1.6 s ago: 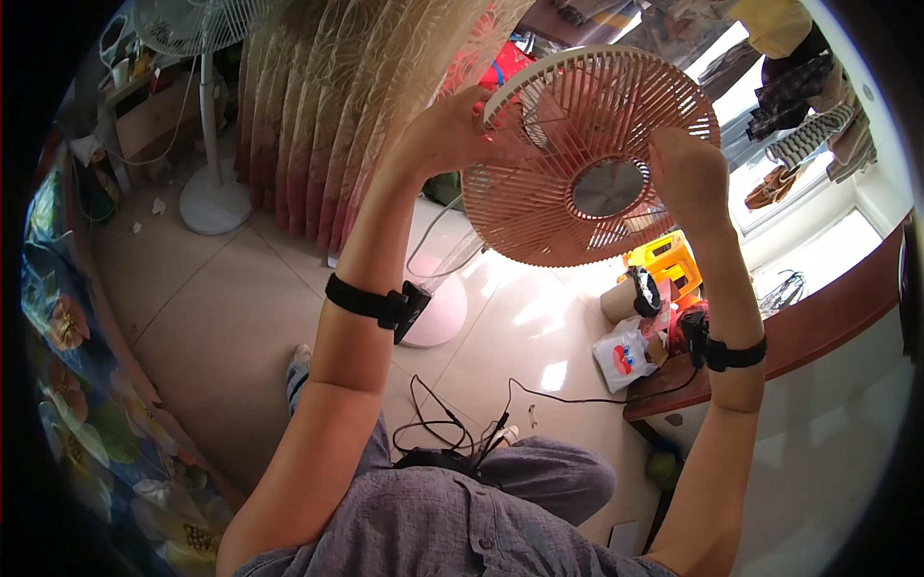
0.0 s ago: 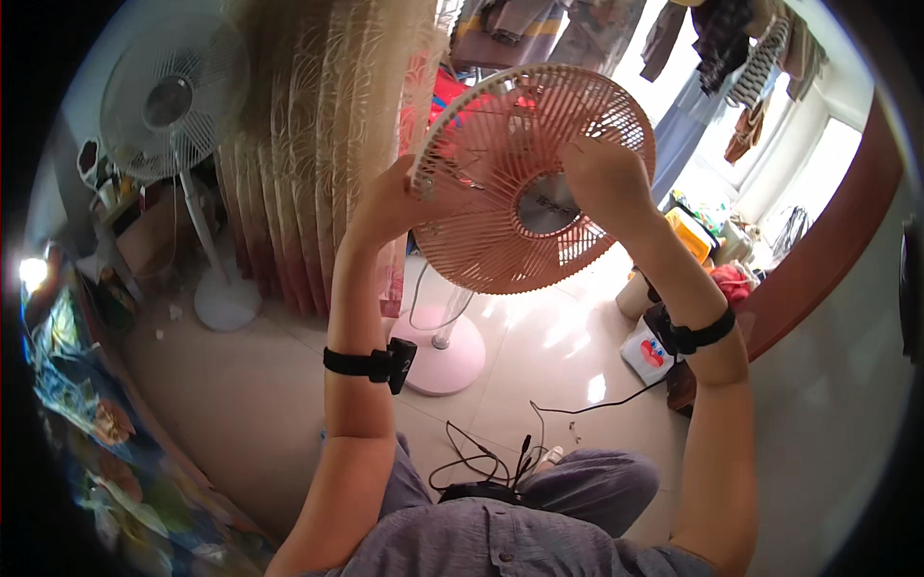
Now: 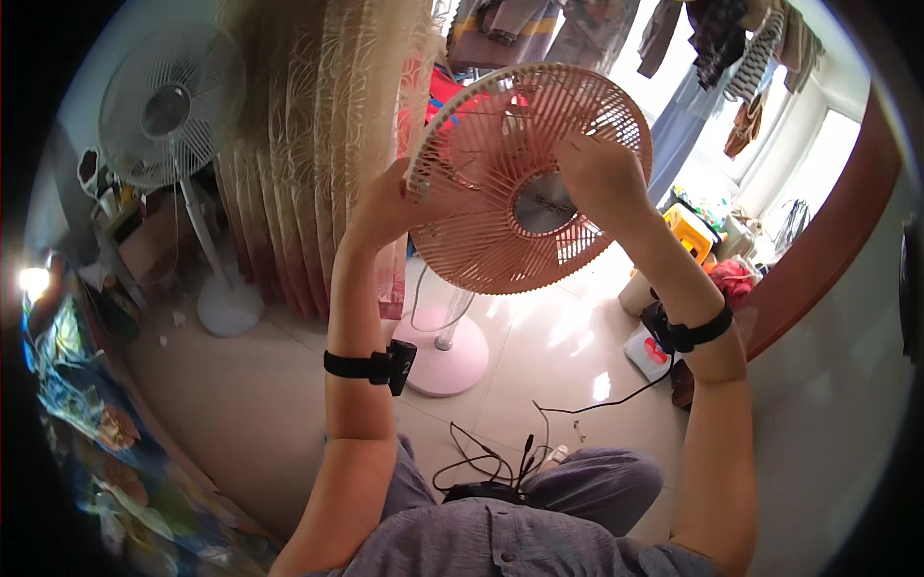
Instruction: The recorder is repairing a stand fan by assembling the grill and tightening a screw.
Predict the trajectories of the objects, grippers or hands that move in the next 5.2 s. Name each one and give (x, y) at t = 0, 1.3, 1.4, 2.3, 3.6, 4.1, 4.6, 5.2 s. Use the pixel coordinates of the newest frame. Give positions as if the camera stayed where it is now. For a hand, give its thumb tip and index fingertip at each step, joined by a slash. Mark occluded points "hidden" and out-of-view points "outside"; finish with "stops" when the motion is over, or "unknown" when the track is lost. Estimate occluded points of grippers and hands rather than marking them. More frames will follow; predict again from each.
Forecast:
cotton swab: (573, 146) (603, 134) (597, 132) (622, 116) (663, 118) (658, 230) (646, 250) (581, 293)
left hand: (449, 211)/(431, 172) (432, 209)/(421, 172) (437, 210)/(428, 171) (445, 211)/(432, 169) (440, 214)/(427, 171) (420, 207)/(409, 176) (410, 146)/(366, 104) (580, 298)/(583, 276)
right hand: (571, 167)/(571, 164) (608, 141)/(613, 142) (600, 137)/(605, 137) (622, 117)/(628, 118) (664, 114)/(665, 119) (662, 228)/(658, 231) (654, 249)/(653, 249) (565, 299)/(600, 227)

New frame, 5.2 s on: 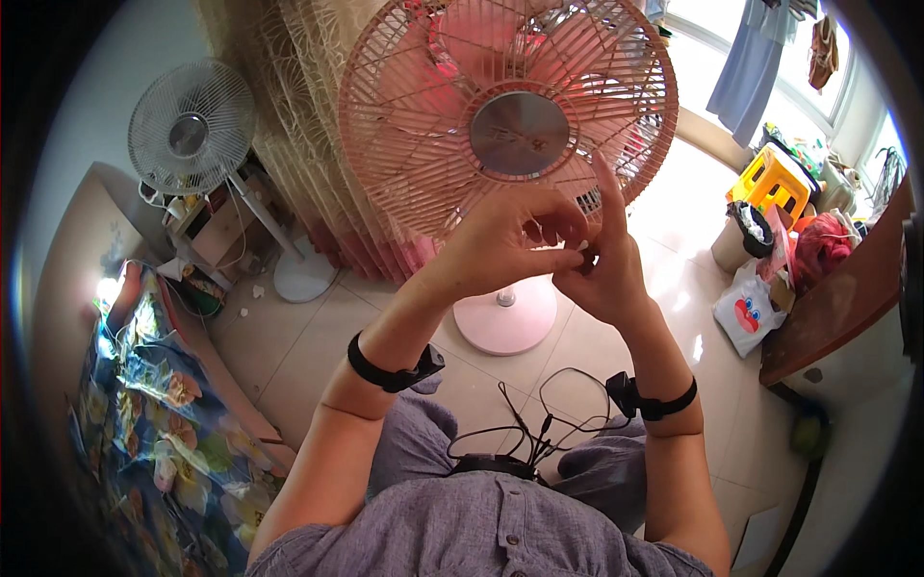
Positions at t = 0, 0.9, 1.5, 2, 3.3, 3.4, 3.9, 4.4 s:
pink stand fan: (511, 115) (511, 115) (511, 115) (511, 115) (527, 114) stops
cotton swab: (583, 248) (559, 214) (564, 249) (584, 241) (591, 10) outside (590, 14) (598, 4)
left hand: (574, 256)/(580, 226) (552, 217)/(553, 212) (553, 226)/(559, 219) (549, 229)/(553, 224) (419, 128)/(391, 99) stops
right hand: (565, 256)/(601, 158) (555, 236)/(554, 227) (561, 241)/(554, 241) (565, 249)/(575, 231) (580, 16)/(583, 9) outside (580, 22)/(589, 10) (586, 12)/(594, 3)

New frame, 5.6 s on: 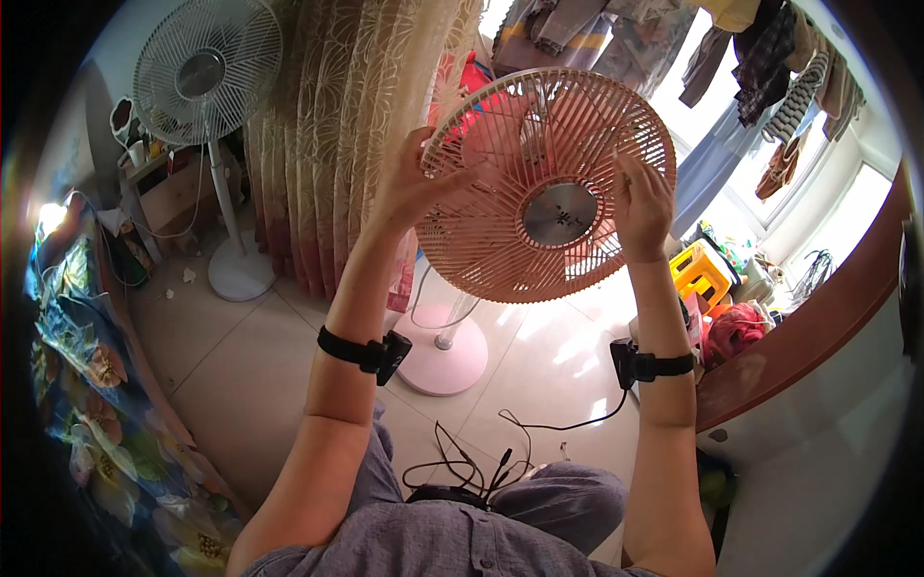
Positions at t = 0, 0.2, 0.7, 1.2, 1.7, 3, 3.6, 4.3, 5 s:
cotton swab: (621, 162) (653, 163) (630, 147) (646, 143) (667, 128) (647, 122) (667, 109) (654, 111) (654, 105)
right hand: (616, 168)/(623, 159) (635, 160)/(642, 155) (625, 149)/(628, 139) (637, 146)/(641, 137) (656, 128)/(658, 122) (642, 127)/(644, 119) (659, 107)/(657, 108) (649, 113)/(655, 115) (648, 104)/(651, 103)

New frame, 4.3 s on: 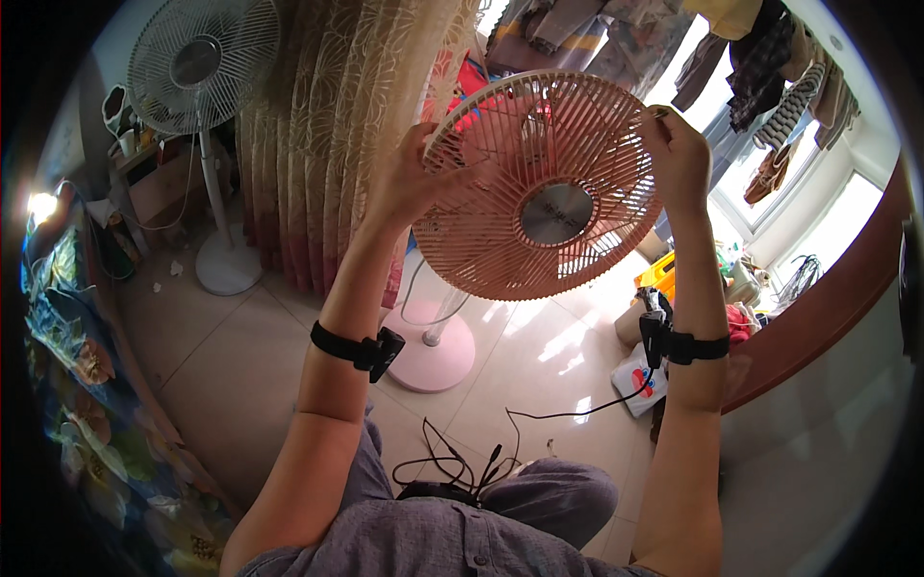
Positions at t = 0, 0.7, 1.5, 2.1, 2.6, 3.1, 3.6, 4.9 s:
cotton swab: (651, 114) (652, 109) (632, 141) (598, 173) (646, 137) (641, 129) (646, 136) (618, 153)
right hand: (647, 116)/(652, 118) (647, 107)/(649, 106) (632, 142)/(636, 135) (599, 187)/(601, 176) (634, 140)/(640, 135) (633, 124)/(629, 122) (652, 128)/(638, 127) (610, 157)/(611, 151)

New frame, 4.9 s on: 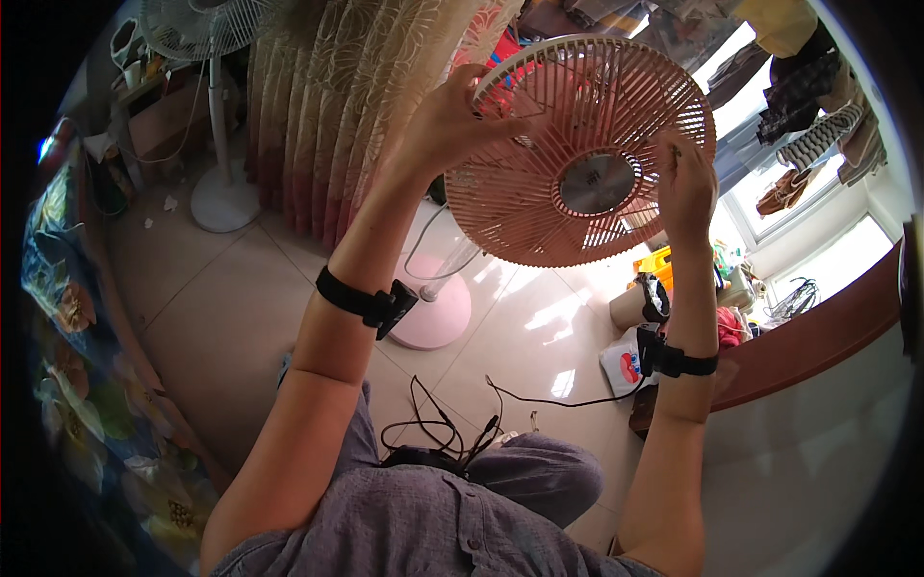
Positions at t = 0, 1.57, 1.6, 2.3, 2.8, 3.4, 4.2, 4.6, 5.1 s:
cotton swab: (670, 138) (677, 169) (683, 172) (719, 152) (686, 142) (672, 134) (707, 155) (663, 143) (660, 147)
left hand: (530, 133)/(492, 76) (528, 129)/(493, 76) (528, 129)/(495, 77) (508, 125)/(483, 80) (509, 125)/(480, 77) (514, 127)/(485, 79) stops
right hand: (662, 141)/(663, 135) (676, 167)/(675, 161) (685, 168)/(683, 162) (712, 158)/(709, 152) (685, 146)/(686, 139) (670, 143)/(673, 135) (696, 163)/(701, 157) (662, 153)/(663, 146) (658, 155)/(658, 148)

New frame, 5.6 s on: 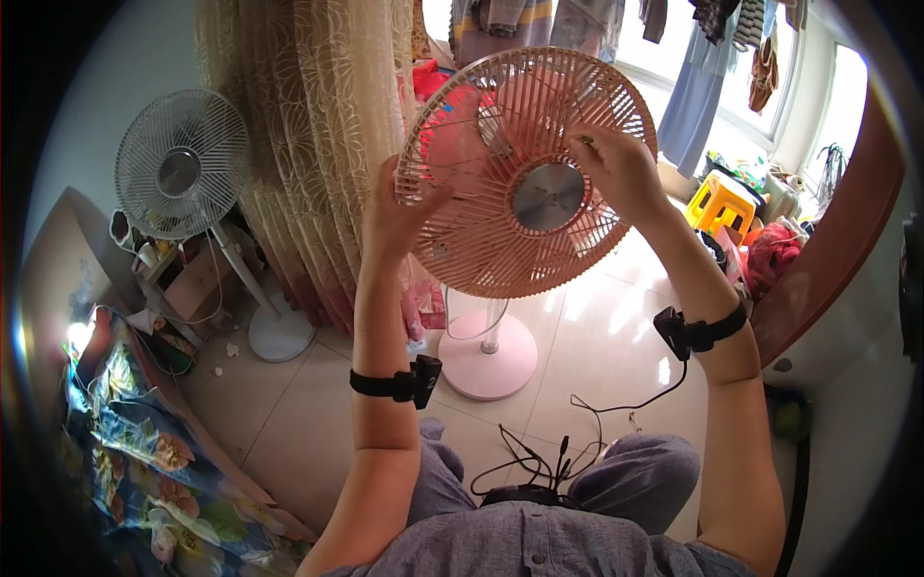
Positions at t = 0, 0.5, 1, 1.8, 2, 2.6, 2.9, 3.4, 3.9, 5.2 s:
cotton swab: (575, 138) (595, 128) (603, 130) (586, 144) (609, 129) (642, 110) (623, 121) (624, 101) (631, 110) (619, 97)
right hand: (578, 144)/(574, 133) (591, 133)/(592, 125) (600, 135)/(600, 124) (582, 148)/(580, 140) (600, 135)/(600, 125) (635, 108)/(632, 101) (620, 121)/(619, 115) (621, 106)/(619, 100) (623, 113)/(621, 105) (610, 100)/(611, 91)

